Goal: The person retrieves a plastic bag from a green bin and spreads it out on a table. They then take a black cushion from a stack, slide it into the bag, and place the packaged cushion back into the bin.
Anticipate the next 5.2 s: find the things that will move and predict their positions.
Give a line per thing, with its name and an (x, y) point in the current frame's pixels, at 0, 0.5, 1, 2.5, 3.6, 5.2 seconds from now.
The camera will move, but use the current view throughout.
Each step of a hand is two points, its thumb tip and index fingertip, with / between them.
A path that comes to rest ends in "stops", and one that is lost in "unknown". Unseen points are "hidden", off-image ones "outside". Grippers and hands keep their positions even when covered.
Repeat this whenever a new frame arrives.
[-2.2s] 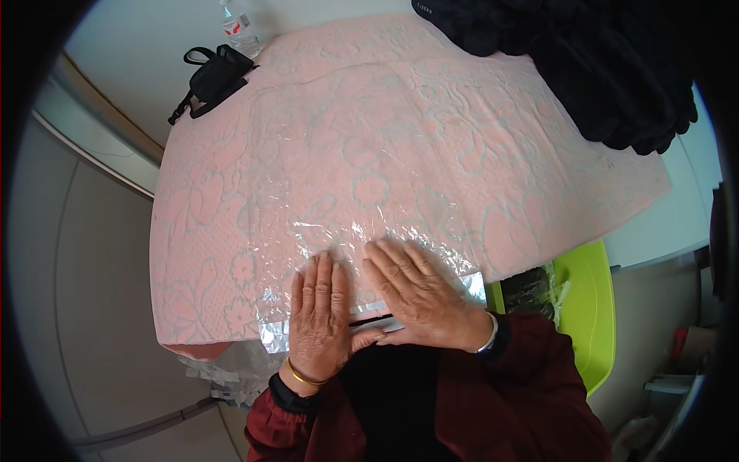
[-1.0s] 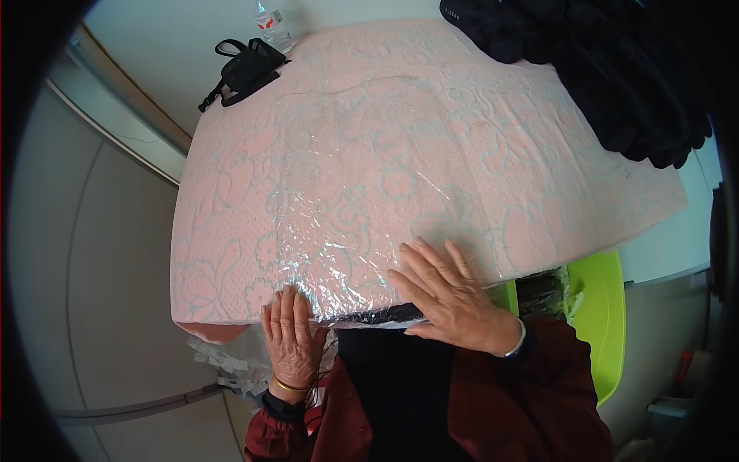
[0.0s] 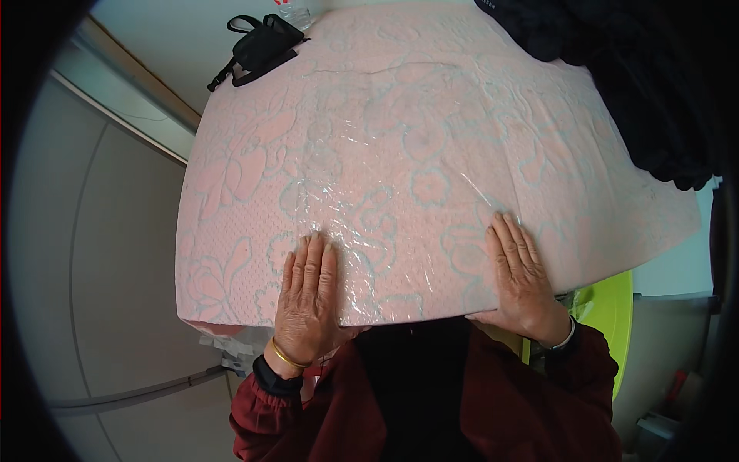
clear plastic bag with white handle strip: (406, 203) (403, 229) (402, 225) (404, 247) (405, 262) (403, 282)
left hand: (359, 323)/(332, 248) (359, 362)/(313, 304) (424, 362)/(392, 292) (380, 352)/(329, 294) (352, 345)/(306, 296) (357, 356)/(305, 291)
right hand: (473, 314)/(493, 233) (476, 350)/(505, 281) (437, 328)/(438, 265) (428, 326)/(433, 264) (477, 347)/(513, 268) (483, 326)/(516, 260)

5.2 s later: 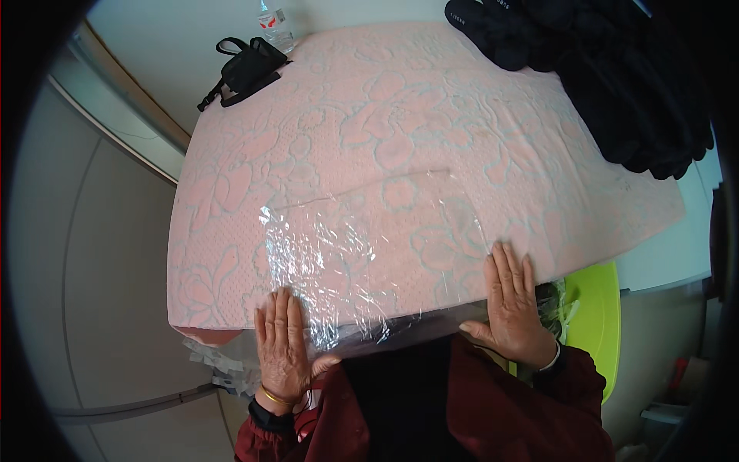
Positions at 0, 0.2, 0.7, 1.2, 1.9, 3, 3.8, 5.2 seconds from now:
clear plastic bag with white handle strip: (381, 283) (380, 287) (381, 282) (377, 279) (377, 279) (382, 274) (386, 252) (353, 210)
left hand: (341, 356)/(290, 295) (341, 362)/(291, 301) (430, 350)/(400, 270) (336, 325)/(286, 251) (417, 325)/(401, 242) (299, 276)/(272, 245) (291, 274)/(281, 270) (245, 254)/(241, 252)
right hand: (463, 323)/(490, 257) (444, 322)/(463, 256) (413, 320)/(415, 252) (457, 289)/(465, 218) (436, 272)/(419, 228) (473, 245)/(483, 204) (499, 214)/(487, 219) (487, 279)/(483, 280)

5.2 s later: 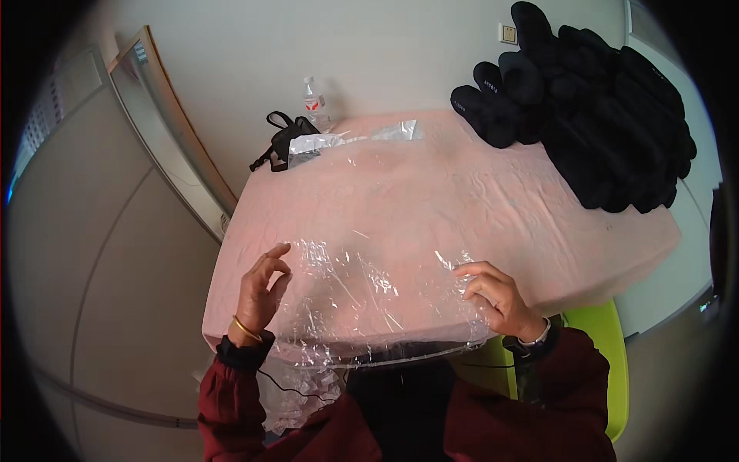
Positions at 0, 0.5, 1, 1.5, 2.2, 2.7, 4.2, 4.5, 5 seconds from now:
clear plastic bag with white handle strip: (375, 245) (378, 254) (378, 249) (376, 251) (380, 254) (396, 258) (397, 269) (396, 267) (404, 266)
left hand: (287, 276)/(285, 272) (287, 306)/(294, 293) (416, 346)/(385, 295) (340, 348)/(302, 303) (331, 353)/(325, 335) (404, 364)/(407, 346) (384, 357)/(349, 292) (367, 342)/(342, 298) (380, 338)/(373, 308)
right hand: (476, 299)/(472, 298) (484, 294)/(466, 281) (417, 338)/(424, 282) (455, 339)/(463, 274) (485, 312)/(477, 288) (450, 343)/(442, 341) (457, 337)/(472, 282) (474, 334)/(481, 286) (390, 354)/(392, 306)

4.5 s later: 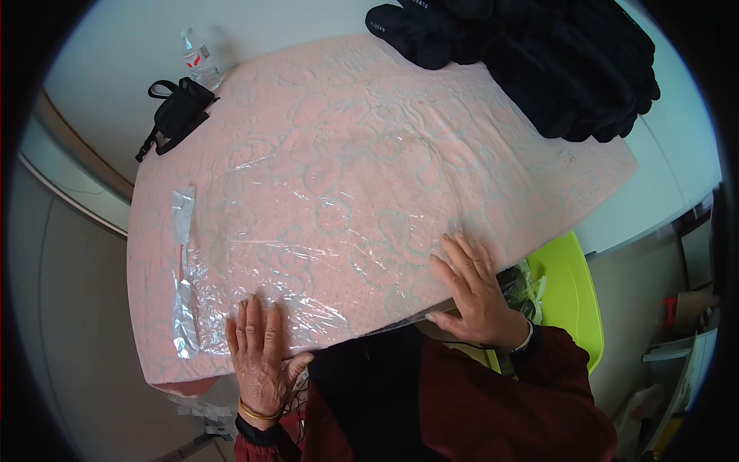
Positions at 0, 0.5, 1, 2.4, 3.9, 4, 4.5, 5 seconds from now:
clear plastic bag with white handle strip: (321, 248) (331, 246) (322, 236) (300, 244) (293, 240) (297, 244) (284, 247) (312, 229)
left hand: (313, 348)/(267, 303) (326, 341)/(307, 307) (288, 357)/(232, 306) (293, 361)/(229, 311) (397, 369)/(374, 322) (392, 362)/(358, 307) (272, 360)/(210, 323) (357, 392)/(327, 352)
right hand: (435, 310)/(437, 255) (343, 359)/(328, 308) (402, 327)/(413, 253) (401, 321)/(395, 247) (385, 333)/(377, 333) (390, 328)/(381, 329) (396, 340)/(391, 342) (397, 336)/(385, 331)

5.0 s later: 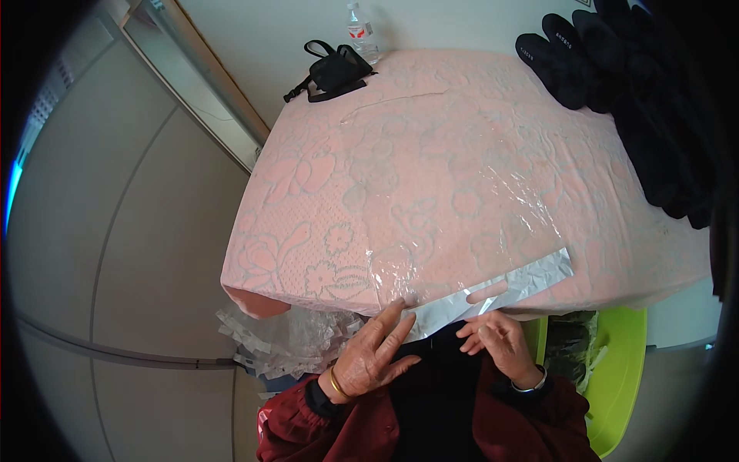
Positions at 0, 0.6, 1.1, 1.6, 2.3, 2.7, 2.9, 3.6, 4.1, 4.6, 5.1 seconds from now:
clear plastic bag with white handle strip: (445, 208) (444, 228) (441, 218) (437, 221) (434, 219) (431, 220) (430, 220) (419, 232) (432, 216) (419, 237) (399, 224)
left hand: (418, 366)/(416, 316) (453, 358)/(457, 330) (415, 303)/(419, 286) (394, 300)/(383, 285) (398, 278)/(375, 238) (413, 324)/(410, 297) (425, 332)/(428, 302) (395, 293)/(390, 266) (386, 351)/(386, 342) (448, 339)/(451, 302) (349, 284)/(326, 237)
right hand: (479, 326)/(468, 320) (481, 354)/(472, 355) (552, 311)/(549, 306) (552, 290)/(567, 270) (464, 307)/(486, 258) unknown

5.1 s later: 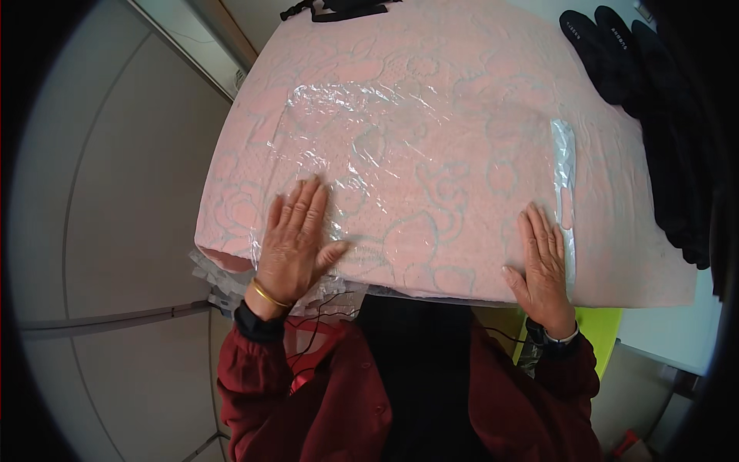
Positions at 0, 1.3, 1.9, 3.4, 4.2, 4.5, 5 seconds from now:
clear plastic bag with white handle strip: (418, 185) (436, 182) (439, 180) (442, 195) (443, 209) (441, 197) (441, 200)
left hand: (352, 250)/(326, 189) (336, 246)/(298, 192) (352, 247)/(310, 181) (338, 238)/(295, 182) (509, 255)/(502, 174) (430, 258)/(420, 180) (344, 193)/(314, 134)
right hand: (510, 266)/(526, 214) (530, 278)/(545, 241) (508, 292)/(520, 243) (526, 279)/(557, 220) (503, 241)/(519, 184) (512, 251)/(539, 191) (528, 246)/(545, 192)

